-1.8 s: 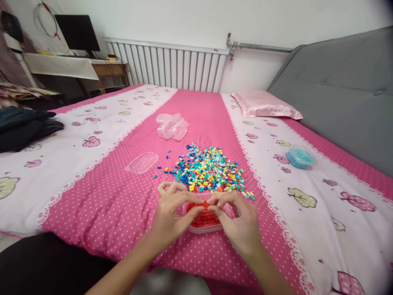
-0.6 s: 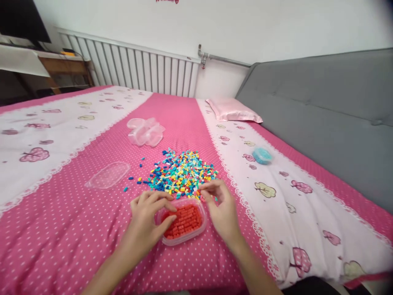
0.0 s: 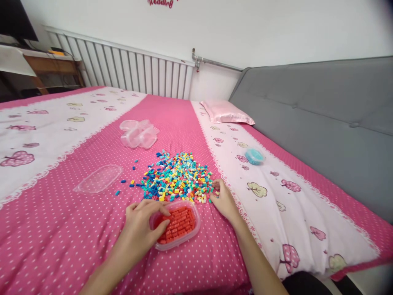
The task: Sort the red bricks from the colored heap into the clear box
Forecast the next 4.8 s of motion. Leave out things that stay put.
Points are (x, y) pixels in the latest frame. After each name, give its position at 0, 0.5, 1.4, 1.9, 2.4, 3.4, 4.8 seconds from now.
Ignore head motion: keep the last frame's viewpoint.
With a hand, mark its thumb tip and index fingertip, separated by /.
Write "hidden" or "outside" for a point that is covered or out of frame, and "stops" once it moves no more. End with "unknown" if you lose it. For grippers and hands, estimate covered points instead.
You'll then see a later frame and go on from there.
small red brick: hidden hidden hidden (210, 190) (209, 191) (174, 216) (174, 219)
right hand: (211, 193)/(209, 185) (212, 192)/(208, 191) (211, 192)/(206, 190) (210, 191)/(207, 191) (210, 190)/(207, 189) (182, 214)/(178, 217) (183, 215)/(179, 217)

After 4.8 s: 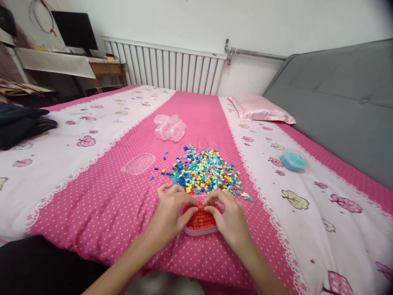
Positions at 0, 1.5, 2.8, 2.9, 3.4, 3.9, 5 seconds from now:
small red brick: hidden hidden (232, 180) (223, 185) (204, 204) stops
right hand: (209, 205)/(207, 206) (243, 179)/(238, 178) (234, 182)/(230, 179) (227, 187)/(222, 184) (210, 206)/(205, 205) stops

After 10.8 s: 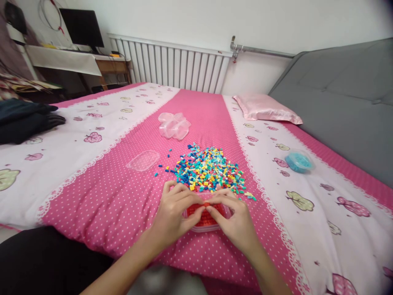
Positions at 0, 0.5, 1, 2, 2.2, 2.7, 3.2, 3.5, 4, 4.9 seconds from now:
left hand: (201, 205)/(204, 205) (203, 204)/(206, 202) (201, 204)/(204, 205) (204, 203)/(205, 204) (205, 205)/(205, 205) (204, 204)/(204, 204) (192, 196)/(191, 197) (196, 199)/(197, 202) (194, 202)/(196, 204) (193, 202)/(195, 203)
right hand: (207, 205)/(204, 205) (210, 204)/(207, 204) (210, 206)/(206, 204) (209, 203)/(206, 205) (209, 203)/(206, 205) (208, 203)/(205, 204) (204, 203)/(203, 204) (203, 203)/(202, 203) (214, 198)/(212, 196) (259, 185)/(255, 183)

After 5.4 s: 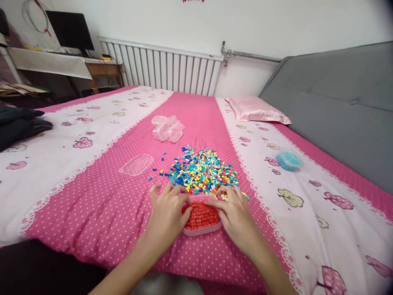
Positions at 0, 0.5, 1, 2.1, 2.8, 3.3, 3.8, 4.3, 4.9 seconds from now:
small red brick: hidden hidden hidden hidden (214, 186) (217, 190) (204, 202) (201, 202) (200, 203)
left hand: (187, 206)/(190, 207) (187, 205)/(190, 207) (186, 203)/(189, 206) (185, 204)/(188, 207) (185, 203)/(189, 206) (186, 205)/(190, 207) (190, 204)/(195, 204) stops
right hand: (221, 205)/(202, 203) (222, 205)/(202, 201) (246, 184)/(234, 178) (219, 187)/(216, 183) (213, 184)/(212, 185) (218, 191)/(216, 189) (206, 203)/(203, 201) stops

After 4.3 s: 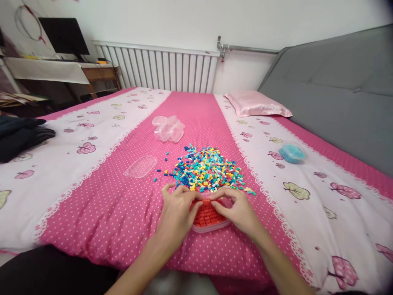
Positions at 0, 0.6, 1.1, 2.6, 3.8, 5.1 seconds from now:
left hand: (197, 201)/(204, 201) (198, 201)/(203, 202) (204, 201)/(204, 202) (206, 203)/(207, 204) (204, 212)/(211, 211) (204, 219)/(202, 222)
right hand: (214, 201)/(210, 200) (214, 202)/(209, 201) (211, 202)/(207, 199) (211, 202)/(208, 202) (217, 204)/(212, 206) (224, 208)/(210, 213)

